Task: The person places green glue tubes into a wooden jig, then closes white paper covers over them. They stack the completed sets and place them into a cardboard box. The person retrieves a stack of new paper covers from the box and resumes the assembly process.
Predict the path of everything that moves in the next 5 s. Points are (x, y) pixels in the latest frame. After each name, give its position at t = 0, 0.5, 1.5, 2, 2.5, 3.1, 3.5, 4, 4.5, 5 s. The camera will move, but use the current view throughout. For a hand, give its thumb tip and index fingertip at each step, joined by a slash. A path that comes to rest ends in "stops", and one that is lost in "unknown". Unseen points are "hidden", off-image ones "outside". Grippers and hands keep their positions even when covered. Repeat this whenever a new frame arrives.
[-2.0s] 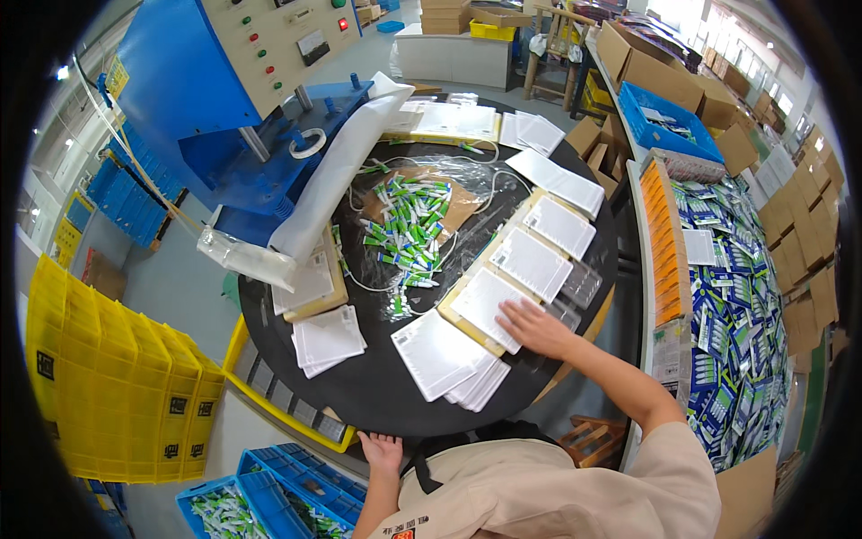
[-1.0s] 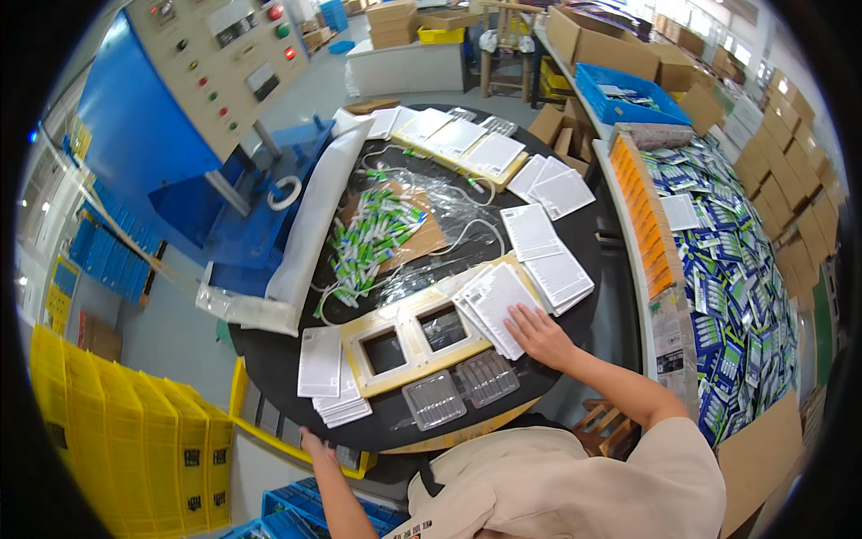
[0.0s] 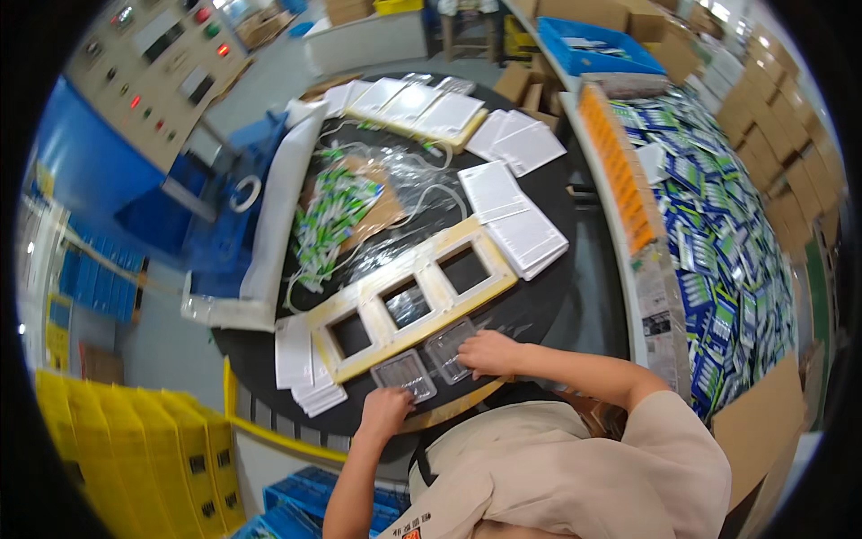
clear plastic blister tray: (404, 377) (400, 377) (341, 339) (344, 331) stops
clear plastic blister tray: (453, 350) (455, 348) (406, 336) (464, 269) stops
green glue tube: hidden hidden hidden hidden hidden hidden hidden (272, 284) (326, 336) (325, 332)
left hand: (413, 410)/(405, 405) (405, 406)/(407, 406) (377, 363)/(371, 362) (370, 357)/(364, 352) (369, 329)/(347, 307) (375, 339)/(353, 311) (299, 298)/(298, 293) (291, 296)/(286, 289) (351, 360)/(347, 345) (356, 359)/(345, 343)
right hand: (476, 380)/(470, 365) (479, 360)/(472, 355) (423, 342)/(401, 329) (502, 285)/(494, 273) (462, 289)/(455, 259) (440, 257)/(433, 235) (316, 261)/(305, 243) (332, 270)/(337, 262) (372, 335)/(356, 324) (363, 324)/(351, 317)

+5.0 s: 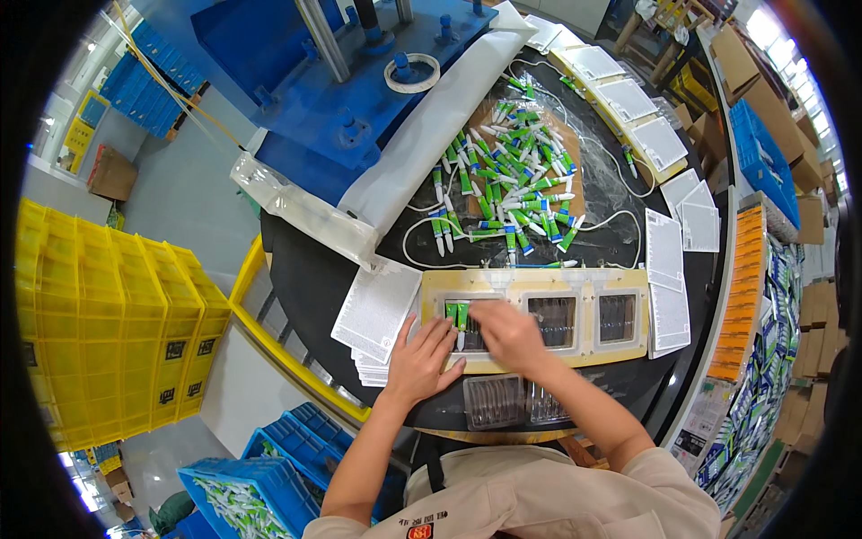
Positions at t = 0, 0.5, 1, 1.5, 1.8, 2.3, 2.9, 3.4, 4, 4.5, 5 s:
green glue tube: hidden (445, 217) (438, 305) (461, 342) (454, 344) (474, 342) (471, 320) stops
green glue tube: hidden hidden hidden (488, 261) (488, 261) (495, 235) (504, 321) (480, 321) stops
left hand: (454, 348)/(453, 326) (446, 231)/(427, 226) (431, 318)/(425, 303) (452, 351)/(449, 338) (444, 350)/(445, 338) (463, 354)/(463, 334) (470, 346)/(476, 328) (476, 363)/(473, 330) stops
right hand: (486, 315)/(478, 302) (500, 236)/(498, 229) (510, 230)/(496, 206) (533, 286)/(527, 264) (505, 267)/(509, 260) (503, 253)/(508, 244) (510, 341)/(507, 326) (504, 330)/(495, 309) (510, 349)/(501, 332) (506, 337)/(503, 322) (477, 336)/(493, 312)

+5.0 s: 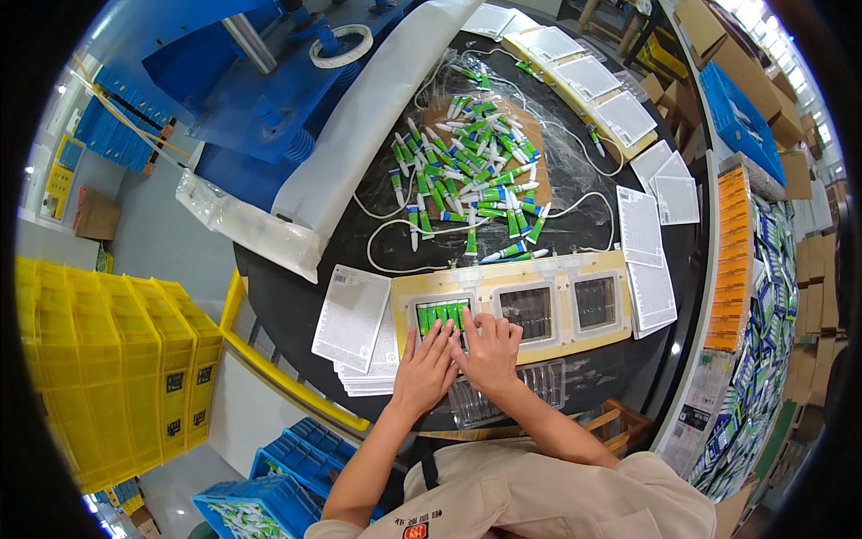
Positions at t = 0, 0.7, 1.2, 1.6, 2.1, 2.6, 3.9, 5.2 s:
green glue tube: hidden hidden (471, 316) (499, 355) (510, 307) (516, 319) stops
green glue tube: hidden (526, 212) (522, 319) (527, 317) stops
green glue tube: hidden hidden hidden hidden hidden (544, 206) (531, 315) (531, 315)
green glue tube: hidden hidden hidden hidden hidden hidden (560, 252) (543, 312)
green glue tube: hidden hidden hidden hidden hidden hidden (501, 212) (543, 302)
left hand: (456, 364)/(455, 333) (463, 235)/(444, 233) (468, 312)/(460, 297) (488, 358)/(493, 336) (494, 334)/(505, 315) (449, 232)/(445, 225) (483, 225)/(482, 216) (549, 336)/(543, 313)
right hand: (455, 336)/(468, 310) (515, 239)/(521, 231) (515, 344)/(508, 330) (529, 328)/(529, 313) (547, 300)/(544, 290) (556, 231)/(547, 223) (554, 260)/(556, 251) (596, 304)/(600, 292)

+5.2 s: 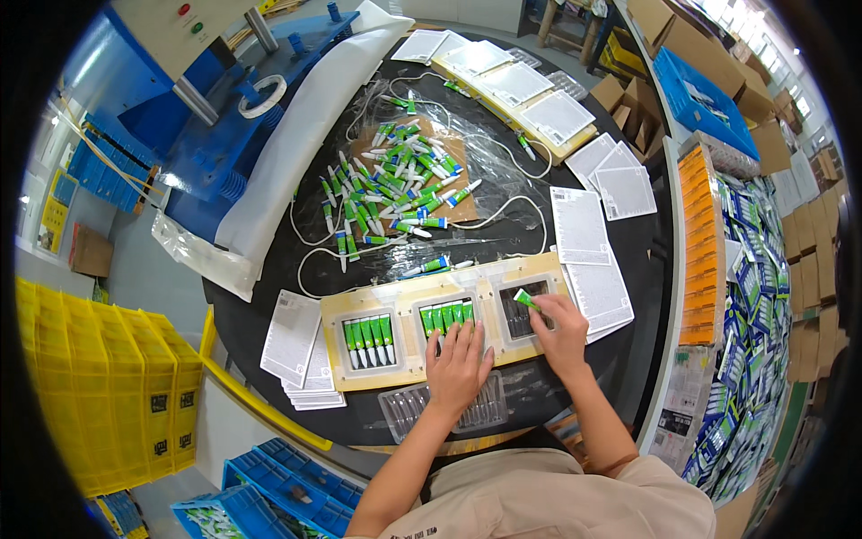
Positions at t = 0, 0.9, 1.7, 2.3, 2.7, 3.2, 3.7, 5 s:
green glue tube: (527, 300) (511, 308) stops
green glue tube: hidden (415, 218) (524, 298) (518, 301) (522, 308) stops
green glue tube: hidden (438, 214) (528, 294) (534, 306) stops
green glue tube: hidden hidden (462, 194) (462, 194) (462, 194) (506, 211) (536, 298) (530, 296)
green glue tube: hidden hidden hidden hidden hidden hidden (476, 288) (548, 296)
left hand: (487, 348)/(475, 325) (416, 245)/(418, 237) (512, 333)/(521, 316) (513, 345)/(523, 320) (447, 288)/(452, 261) (388, 231)/(392, 218) (476, 300)/(480, 278) (529, 348)/(530, 310)
right hand: (532, 310)/(534, 297) (458, 224)/(457, 219) (526, 314)/(527, 299) (548, 314)/(547, 302) (499, 250)/(501, 247) (524, 226)/(522, 213) (540, 326)/(540, 306) (555, 324)/(553, 304)

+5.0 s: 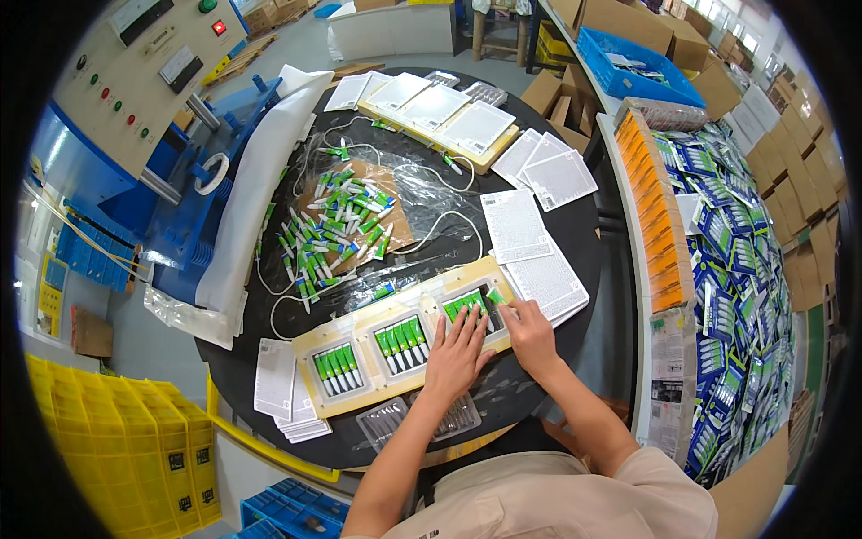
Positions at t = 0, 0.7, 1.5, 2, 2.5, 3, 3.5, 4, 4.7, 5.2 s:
white paper backing card: (515, 225) (514, 225) (477, 336) (468, 343) (449, 360) stops
white paper backing card: (273, 379) (273, 379) (277, 377) (277, 393) (281, 396) (326, 394) (310, 400) (315, 396) (305, 400) (306, 413)
white paper backing card: hidden hidden (543, 276) (543, 276) (547, 277) (440, 347) (391, 368) (383, 368) (372, 375) (372, 400)
left hand: (491, 351)/(484, 315) (494, 353)/(478, 314) (304, 405)/(278, 379) (299, 436)/(282, 392) (307, 425)/(298, 397) (375, 403)/(372, 378) (385, 407)/(365, 371) (379, 374)/(354, 340) (391, 412)/(365, 369) (388, 405)/(361, 362)
right hand: (510, 323)/(503, 304) (531, 257)/(509, 230) (495, 356)/(477, 336) (510, 350)/(478, 323) (572, 307)/(559, 293) (477, 361)/(459, 346) (424, 388)/(406, 372) (397, 370)/(398, 330) (391, 357)/(393, 317) (390, 355)/(392, 316)

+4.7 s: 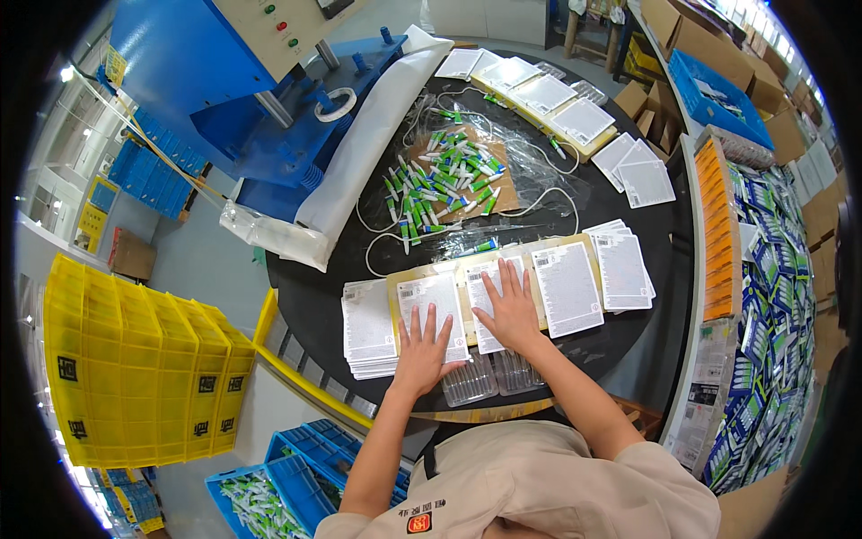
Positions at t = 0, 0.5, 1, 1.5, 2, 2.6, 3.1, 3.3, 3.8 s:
sealed white-backed glue pack: (582, 121) (582, 121) (582, 121) (582, 121) (582, 121) (555, 278) (494, 292) (488, 293) (546, 280)
sealed white-backed glue pack: (544, 93) (544, 93) (544, 93) (544, 93) (544, 93) (544, 93) (510, 267) (487, 278) (536, 272)
sealed white-backed glue pack: (509, 74) (509, 74) (509, 74) (509, 74) (509, 74) (509, 74) (509, 74) (509, 74) (573, 263)
white paper backing card: (501, 303) (515, 317) (515, 317) (515, 317) (515, 317) hidden hidden hidden hidden
left hand: (461, 364)/(448, 317) (460, 357)/(446, 310) (468, 362)/(448, 313) (510, 347)/(504, 307) (352, 396)/(365, 386) (398, 407)/(422, 397) (308, 345)/(323, 335) (303, 335)/(320, 326) (301, 330)/(318, 323)
right hand: (475, 310)/(486, 273) (475, 308)/(486, 272) (529, 292)/(537, 259) (663, 249)/(675, 244) (643, 303)/(632, 306) (587, 310)/(571, 287) (518, 330)/(505, 303) (512, 326)/(499, 299) (564, 328)/(556, 299)

